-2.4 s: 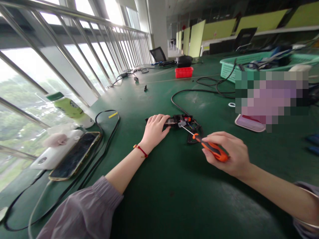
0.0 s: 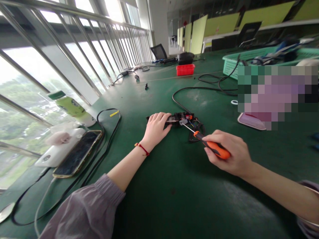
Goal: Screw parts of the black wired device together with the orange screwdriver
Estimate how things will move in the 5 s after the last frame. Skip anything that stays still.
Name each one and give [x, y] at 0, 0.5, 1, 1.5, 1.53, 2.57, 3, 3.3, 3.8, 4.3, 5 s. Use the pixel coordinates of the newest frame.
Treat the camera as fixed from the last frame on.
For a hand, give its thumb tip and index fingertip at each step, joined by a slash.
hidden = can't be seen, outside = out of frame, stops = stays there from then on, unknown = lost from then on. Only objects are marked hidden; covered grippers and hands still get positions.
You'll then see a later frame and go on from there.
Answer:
orange and black screwdriver: [208, 142] [209, 142] [207, 143] [207, 143] [207, 143] [209, 137] [209, 140] [209, 137] [209, 143] [210, 140] [218, 141]
right hand: [206, 147]/[203, 141] [206, 147]/[204, 141] [204, 149]/[203, 143] [204, 149]/[203, 143] [204, 149]/[203, 143] [206, 143]/[207, 133] [205, 145]/[207, 134] [207, 144]/[209, 133] [205, 146]/[206, 139] [207, 144]/[206, 136] [215, 140]/[211, 140]

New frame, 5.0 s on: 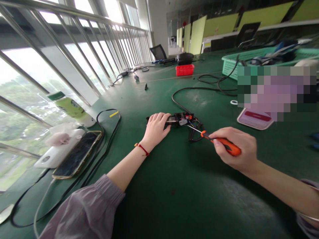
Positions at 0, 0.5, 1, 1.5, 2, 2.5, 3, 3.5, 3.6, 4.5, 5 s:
orange and black screwdriver: [217, 141] [217, 139] [219, 135] [215, 135] [215, 134] [214, 141] [214, 139] [213, 135] [214, 142] [214, 136] [213, 137]
right hand: [215, 140]/[211, 141] [214, 138]/[212, 136] [214, 135]/[215, 128] [213, 142]/[218, 130] [211, 140]/[216, 129] [209, 142]/[210, 134] [210, 142]/[213, 132] [210, 143]/[215, 131] [208, 143]/[210, 135] [211, 142]/[214, 132] [210, 142]/[211, 134]

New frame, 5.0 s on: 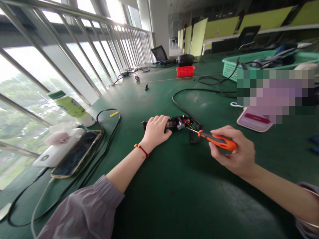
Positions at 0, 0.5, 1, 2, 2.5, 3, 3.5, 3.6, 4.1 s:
right hand: [210, 144]/[212, 136] [209, 143]/[210, 138] [209, 144]/[212, 135] [208, 145]/[210, 137] [208, 144]/[210, 138] [209, 144]/[210, 136] [209, 144]/[208, 142] stops

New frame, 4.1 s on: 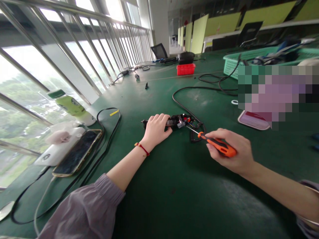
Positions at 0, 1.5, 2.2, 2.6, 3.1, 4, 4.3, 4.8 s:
orange and black screwdriver: [213, 142] [213, 145] [214, 145] [200, 144] [195, 149] stops
black wired device: [169, 121] [169, 122] [169, 122] [156, 127] [111, 125] [102, 124] [104, 125] [102, 120]
left hand: [169, 126]/[169, 120] [169, 126]/[170, 120] [169, 126]/[170, 120] [158, 131]/[155, 125] [121, 127]/[113, 128] [104, 127]/[96, 123] [103, 127]/[97, 123] [104, 124]/[99, 120]
right hand: [208, 144]/[208, 139] [206, 147]/[204, 142] [206, 146]/[204, 141] [199, 152]/[193, 144] [196, 157]/[188, 150] stops

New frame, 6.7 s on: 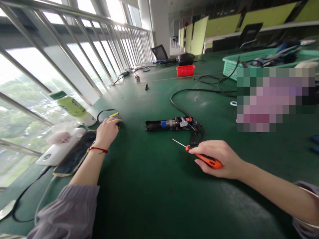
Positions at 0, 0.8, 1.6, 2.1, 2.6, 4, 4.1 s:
left hand: [116, 124]/[123, 121] [141, 137]/[143, 140] [169, 134]/[168, 135] [170, 133]/[170, 133] [170, 133]/[170, 134] [173, 134]/[174, 134] [173, 135]/[175, 134]

